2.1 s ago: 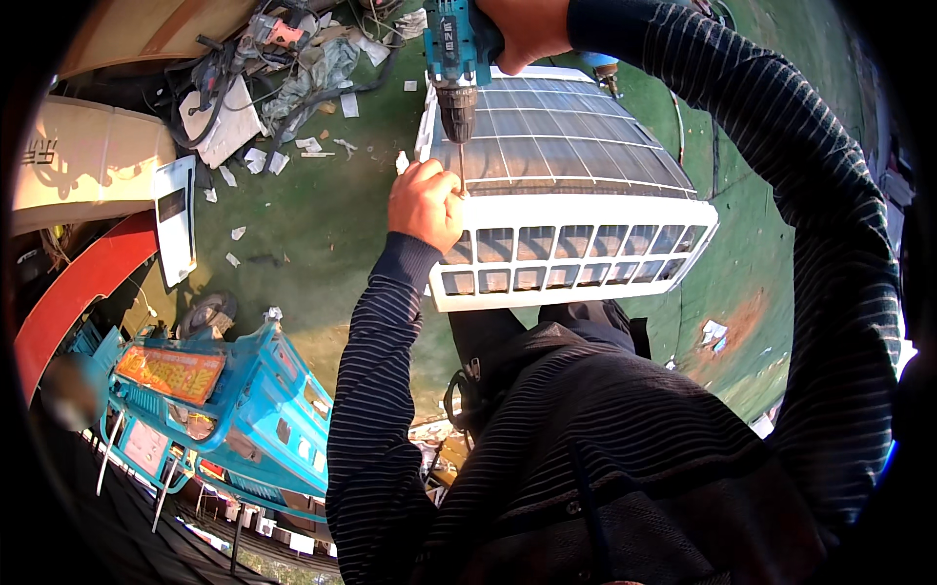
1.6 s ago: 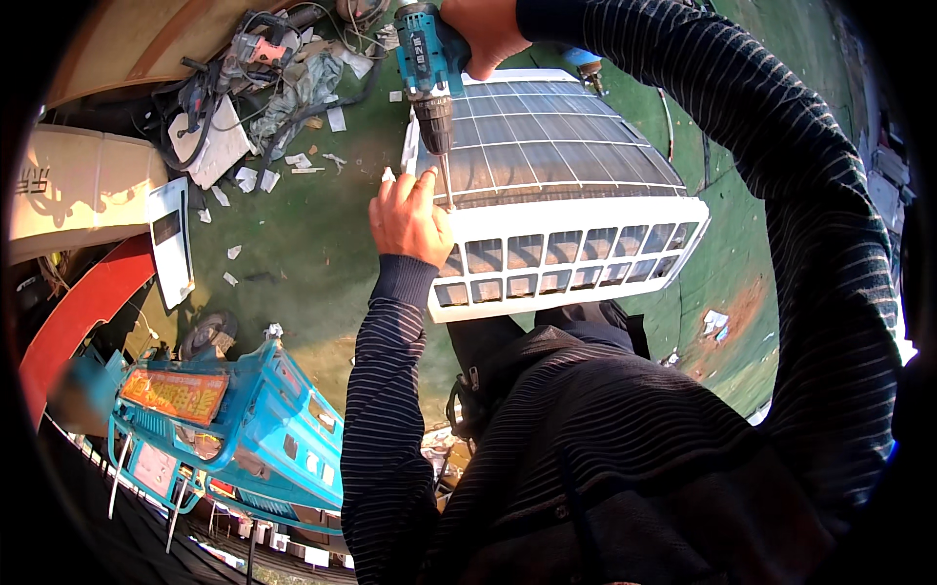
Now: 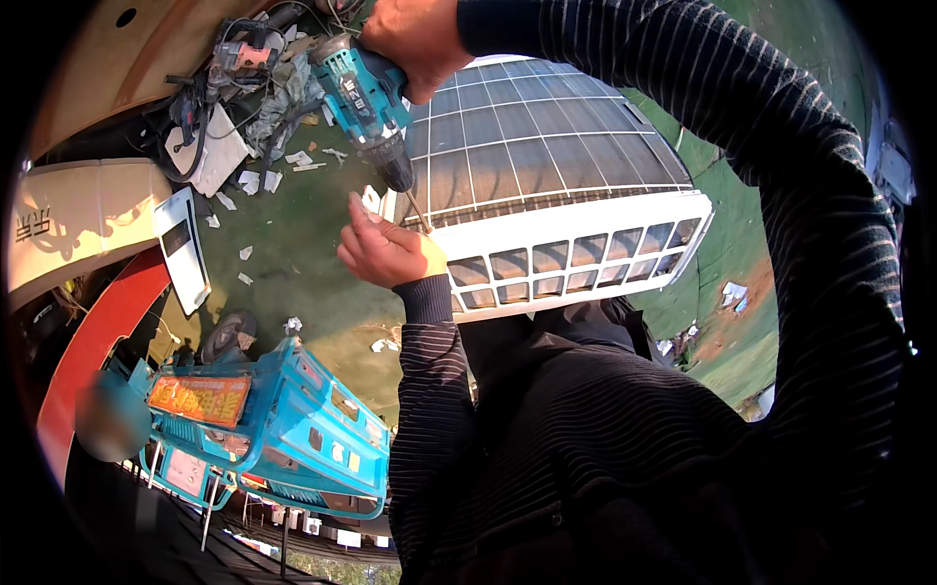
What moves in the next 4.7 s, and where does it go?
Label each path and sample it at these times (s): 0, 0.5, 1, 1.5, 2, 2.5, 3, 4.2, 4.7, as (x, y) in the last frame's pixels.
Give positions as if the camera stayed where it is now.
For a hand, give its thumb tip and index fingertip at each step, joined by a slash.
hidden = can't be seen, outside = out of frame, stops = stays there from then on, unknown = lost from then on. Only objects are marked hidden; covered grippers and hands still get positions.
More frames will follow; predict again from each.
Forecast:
teal cordless drill: (366, 102) (674, 62) (717, 300) (732, 223) (735, 210) (733, 209) (743, 209) (756, 262) (762, 271)
left hand: (374, 216)/(354, 191) (375, 210)/(348, 185) (401, 283)/(385, 256) (625, 172)/(616, 159) (640, 180)/(629, 177) (639, 181)/(629, 178) (650, 179)/(641, 177) (670, 251)/(675, 247) (668, 276)/(677, 266)
right hand: (424, 87)/(408, 54) (680, 127)/(705, 72) (705, 325)/(699, 327) (717, 250)/(711, 221) (716, 226)/(711, 216) (711, 229)/(707, 216) (723, 220)/(716, 214) (746, 290)/(743, 266) (754, 301)/(757, 279)

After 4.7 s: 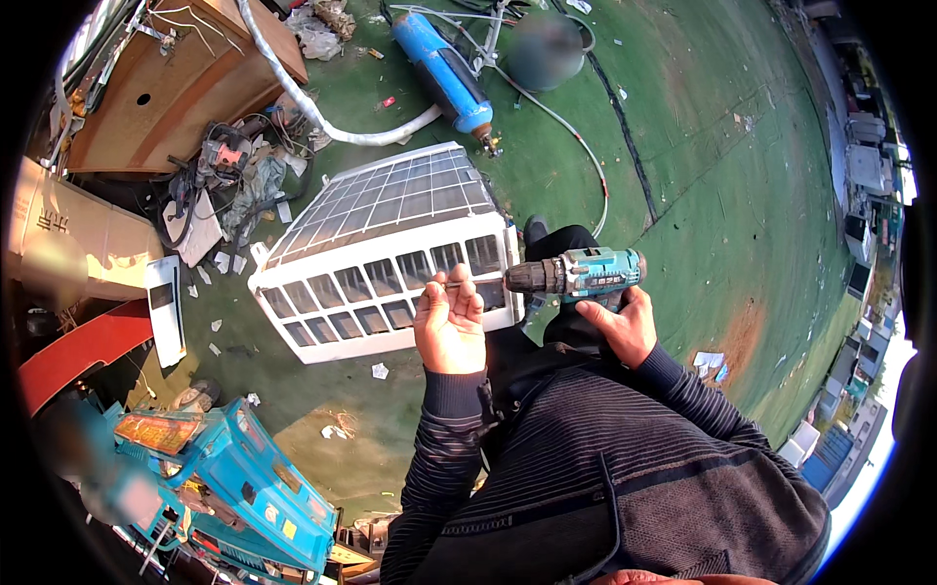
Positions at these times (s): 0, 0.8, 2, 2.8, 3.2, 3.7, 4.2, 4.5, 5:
teal cordless drill: (589, 273) (606, 161) (542, 102) (500, 115) (490, 115) (491, 117) (473, 114) (475, 112) (443, 116)
left hand: (428, 287)/(439, 277) (466, 240)/(468, 226) (477, 250)/(464, 270) (484, 223)/(448, 274) (485, 222)/(449, 273) (482, 218)/(449, 268) (481, 220)/(446, 264) (483, 221)/(446, 264) (490, 222)/(446, 261)
right hand: (581, 308)/(591, 286) (636, 200)/(603, 190) (581, 111)/(558, 121) (528, 111)/(519, 119) (520, 110)/(510, 119) (525, 110)/(513, 119) (505, 104)/(494, 112) (505, 104)/(498, 112) (475, 105)/(474, 117)

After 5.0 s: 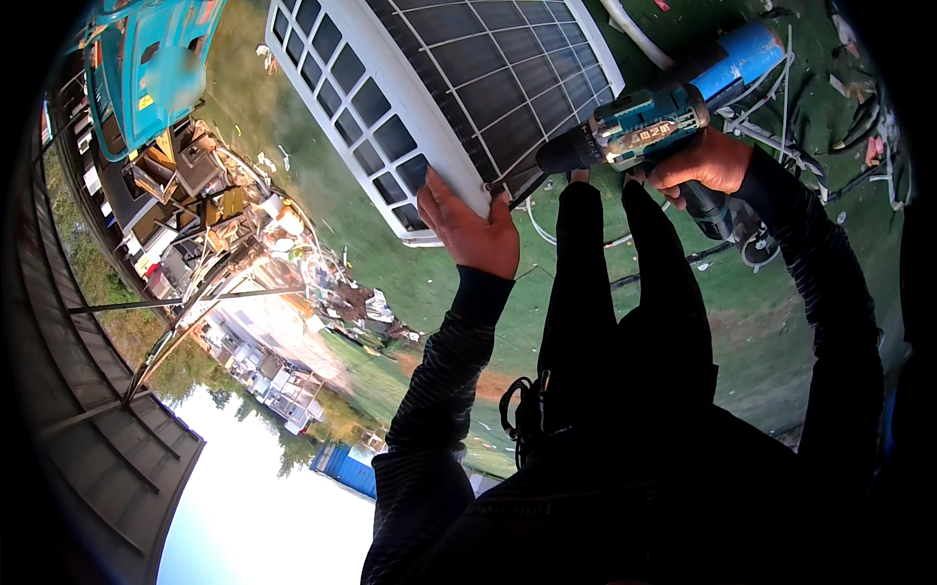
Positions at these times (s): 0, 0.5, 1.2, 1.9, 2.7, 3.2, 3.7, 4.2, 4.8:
teal cordless drill: (638, 129) (647, 124) (653, 122) (644, 112) (651, 167) (647, 176) (708, 178) (703, 349) hidden
white air conditioner outdoor unit: (439, 88) (439, 88) (439, 88) (439, 88) (439, 88) (439, 88) (439, 88) (439, 88) (424, 67)
left hand: (502, 199)/(431, 166) (501, 190)/(436, 161) (497, 189)/(438, 159) (502, 186)/(487, 155) (494, 196)/(482, 152) (487, 199)/(480, 150) (489, 203)/(463, 141) (474, 212)/(438, 164) (489, 200)/(448, 156)
right hand: (655, 182)/(640, 173) (663, 179)/(646, 163) (671, 174)/(658, 162) (665, 164)/(650, 159) (649, 225)/(631, 201) (645, 229)/(640, 212) (690, 233)/(687, 208) (681, 357)/(687, 355) (659, 330)/(667, 335)

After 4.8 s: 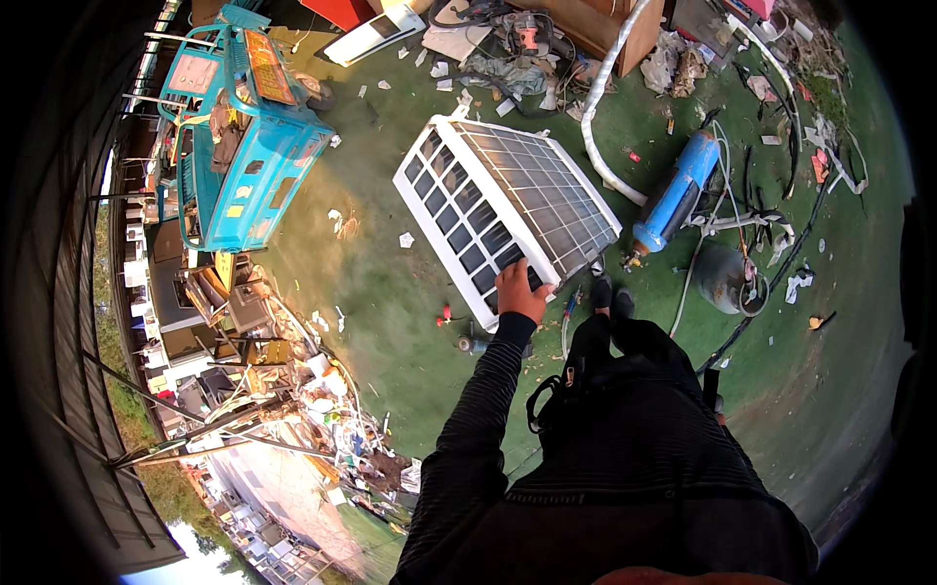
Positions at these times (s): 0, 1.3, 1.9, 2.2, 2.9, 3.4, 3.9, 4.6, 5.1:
teal cordless drill: hidden (722, 375) (716, 381) (704, 353) (621, 328) (607, 315) (593, 316) (562, 278) (550, 181)
white air conditioner outdoor unit: (501, 212) (517, 208) (516, 208) (507, 207) (495, 216) (496, 217) (497, 215) (495, 190) (472, 121)
left hand: (550, 287)/(522, 261) (522, 240)/(504, 250) (539, 259)/(524, 274) (553, 297)/(524, 265) (557, 310)/(544, 262) (558, 297)/(545, 257) (552, 284)/(548, 263) (527, 240)/(520, 219) (488, 142)/(475, 108)
right hand: (697, 400)/(706, 406) (711, 387)/(712, 391) (704, 394)/(708, 398) (691, 365)/(694, 370) (603, 331)/(606, 340) (600, 302)/(588, 302) (595, 293)/(582, 297) (574, 248)/(566, 249) (560, 158)/(552, 160)

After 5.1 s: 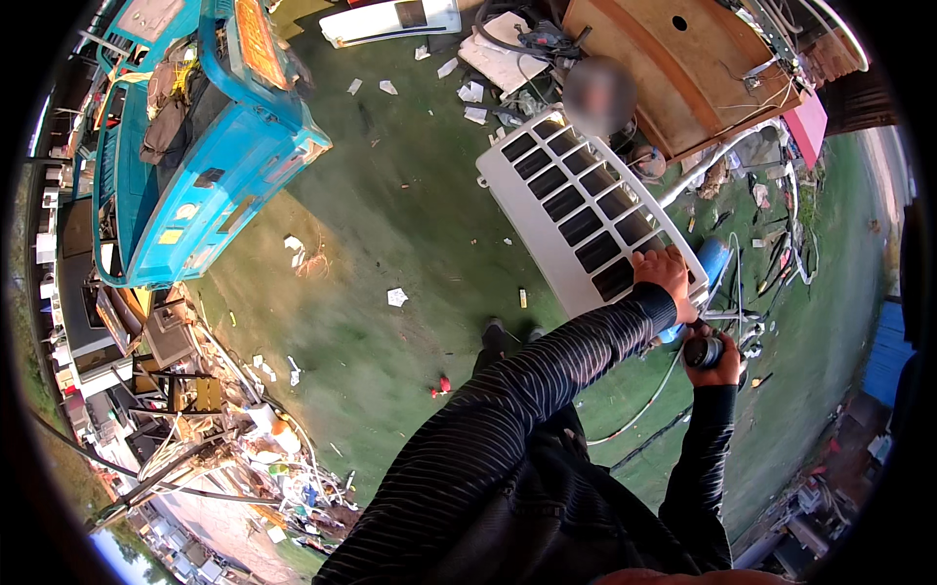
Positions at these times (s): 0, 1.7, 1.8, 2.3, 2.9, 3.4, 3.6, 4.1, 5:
teal cordless drill: (704, 350) hidden hidden hidden hidden (489, 354) (469, 250) (308, 98) (328, 32)
white air conditioner outdoor unit: (586, 219) (527, 173) (524, 174) (512, 161) stops
left hand: (684, 312)/(663, 253) (498, 57)/(500, 65) (495, 55)/(498, 64) (453, 44)/(448, 46) (336, 260)/(331, 258) (325, 217)/(326, 218) (327, 192)/(331, 189) (329, 72)/(341, 86) (324, 8)/(323, 16)
right hand: (719, 333)/(709, 329) (479, 414)/(470, 424) (474, 413)/(466, 424) (452, 403)/(444, 414) (427, 414)/(426, 422) (465, 356)/(474, 371) (446, 266)/(466, 277) (311, 131)/(334, 98) (450, 79)/(468, 82)

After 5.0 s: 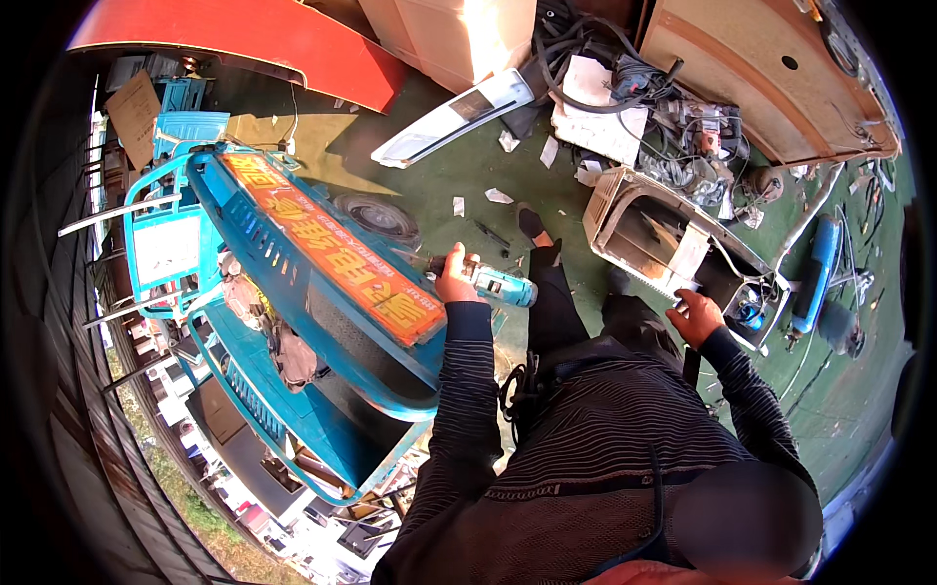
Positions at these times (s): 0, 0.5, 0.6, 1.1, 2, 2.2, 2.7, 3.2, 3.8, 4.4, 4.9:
teal cordless drill: (490, 282) (467, 182) (460, 166) (453, 140) (452, 164) (485, 195) (556, 273) (628, 363) (678, 373) (678, 369) (665, 372)
white air conditioner cover panel: (454, 117) (454, 117) (454, 117) (468, 119) (503, 148) (555, 190) (668, 277) (701, 291) (736, 308) (720, 294) (714, 298)
left hand: (453, 246)/(458, 254) (436, 149)/(444, 158) (435, 137)/(440, 145) (436, 118)/(441, 123) (423, 129)/(431, 136) (463, 139)/(468, 140) (615, 188)/(603, 178) (652, 316)/(634, 295) (684, 321)/(682, 331) (683, 319)/(681, 322) (668, 320)/(666, 325)
right hand: (669, 315)/(677, 298) (626, 275)/(633, 274) (613, 272)/(621, 273) (585, 275)/(594, 282) (626, 302)/(625, 304) (689, 297)/(663, 296) (696, 344)/(672, 343) (710, 339)/(696, 341) (769, 353)/(765, 355) (774, 337)/(771, 339) (764, 343)/(762, 346)

